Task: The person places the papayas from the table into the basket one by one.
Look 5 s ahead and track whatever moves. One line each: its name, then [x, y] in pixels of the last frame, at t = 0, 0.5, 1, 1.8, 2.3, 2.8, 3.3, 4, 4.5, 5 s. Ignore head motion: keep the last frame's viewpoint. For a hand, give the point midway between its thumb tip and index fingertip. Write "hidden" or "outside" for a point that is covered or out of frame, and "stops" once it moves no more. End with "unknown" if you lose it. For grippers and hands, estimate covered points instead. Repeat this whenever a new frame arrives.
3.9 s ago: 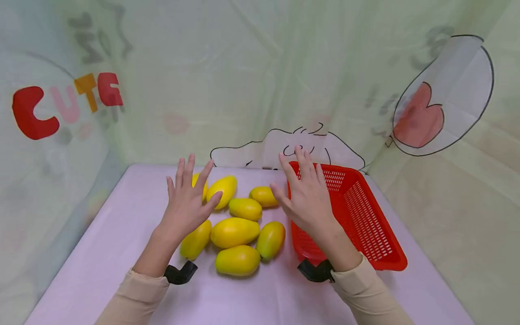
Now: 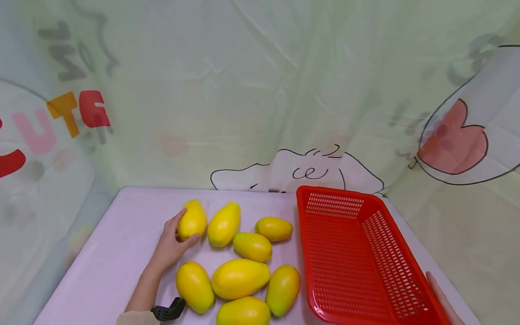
red plastic basket: [360, 257] [350, 251] [340, 245] [334, 241] stops
plump yellow papaya: [193, 221] [190, 222] [189, 222] [172, 205] [164, 199] [199, 199] [214, 193] [219, 196] [214, 195] [222, 199]
left hand: [206, 221] [205, 221] [201, 219] [178, 204] [169, 201] [205, 203] [220, 195] [229, 199] [223, 199] [232, 203]

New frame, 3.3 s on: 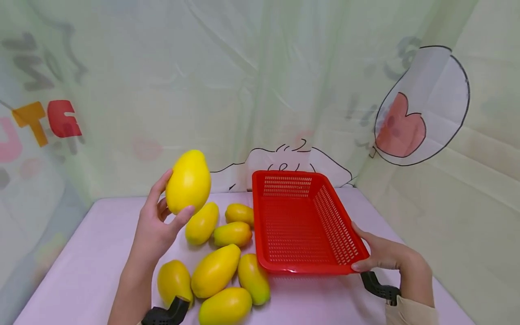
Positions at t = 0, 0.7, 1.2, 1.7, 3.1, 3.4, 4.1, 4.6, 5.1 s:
plump yellow papaya: [188, 183] [195, 186] [190, 186] [199, 189] [220, 193] [222, 194] [255, 212] [270, 229] [281, 232]
left hand: [195, 187] [204, 190] [199, 191] [207, 194] [229, 197] [231, 198] [268, 216] [286, 230] [296, 238]

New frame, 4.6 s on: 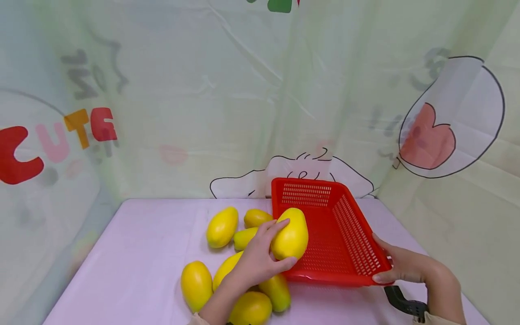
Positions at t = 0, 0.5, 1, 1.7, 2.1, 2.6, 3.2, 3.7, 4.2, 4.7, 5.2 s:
plump yellow papaya: [289, 235] [300, 239] [301, 240] [327, 236] stops
left hand: [306, 237] [316, 245] [319, 249] [317, 252] unknown

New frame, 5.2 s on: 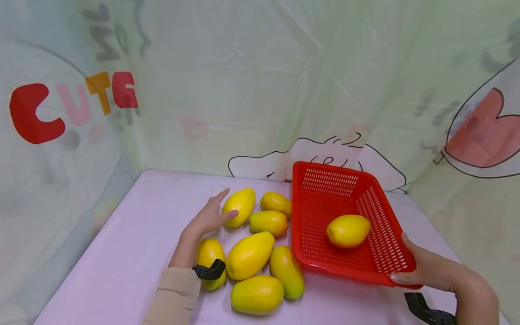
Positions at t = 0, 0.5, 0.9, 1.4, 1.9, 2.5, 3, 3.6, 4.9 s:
oblong yellow papaya: [239, 208] [242, 206] [244, 207] [245, 207] [242, 206] [238, 205] [236, 200] [235, 187] [261, 183]
left hand: [245, 200] [254, 205] [256, 207] [256, 207] [253, 205] [248, 204] [246, 198] [246, 189] [273, 188]

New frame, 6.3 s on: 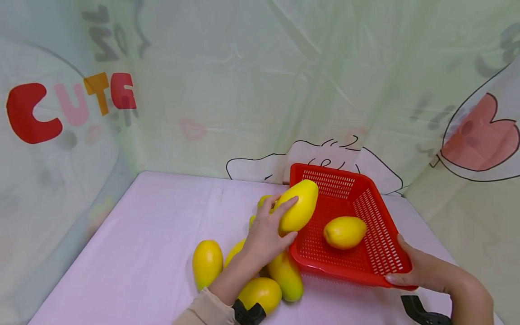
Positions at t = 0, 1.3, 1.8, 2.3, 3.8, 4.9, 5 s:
oblong yellow papaya: [296, 207] [328, 235] [326, 239] [332, 234] stops
left hand: [310, 214] [337, 244] [335, 250] [335, 255] [258, 186] [284, 254] [282, 258]

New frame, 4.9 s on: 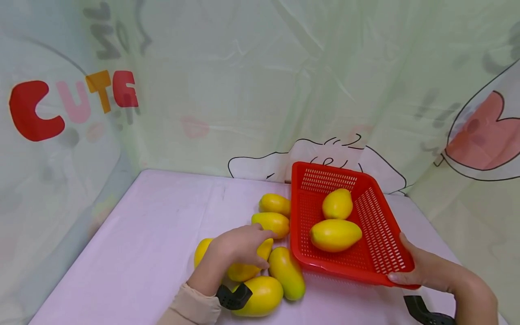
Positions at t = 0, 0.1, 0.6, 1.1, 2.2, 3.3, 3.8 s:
large tapered yellow papaya: [249, 258] [249, 258] [251, 254] [252, 256] [254, 254] [250, 247] [252, 246]
left hand: [285, 253] [283, 256] [279, 257] [277, 263] [278, 262] [275, 253] [275, 251]

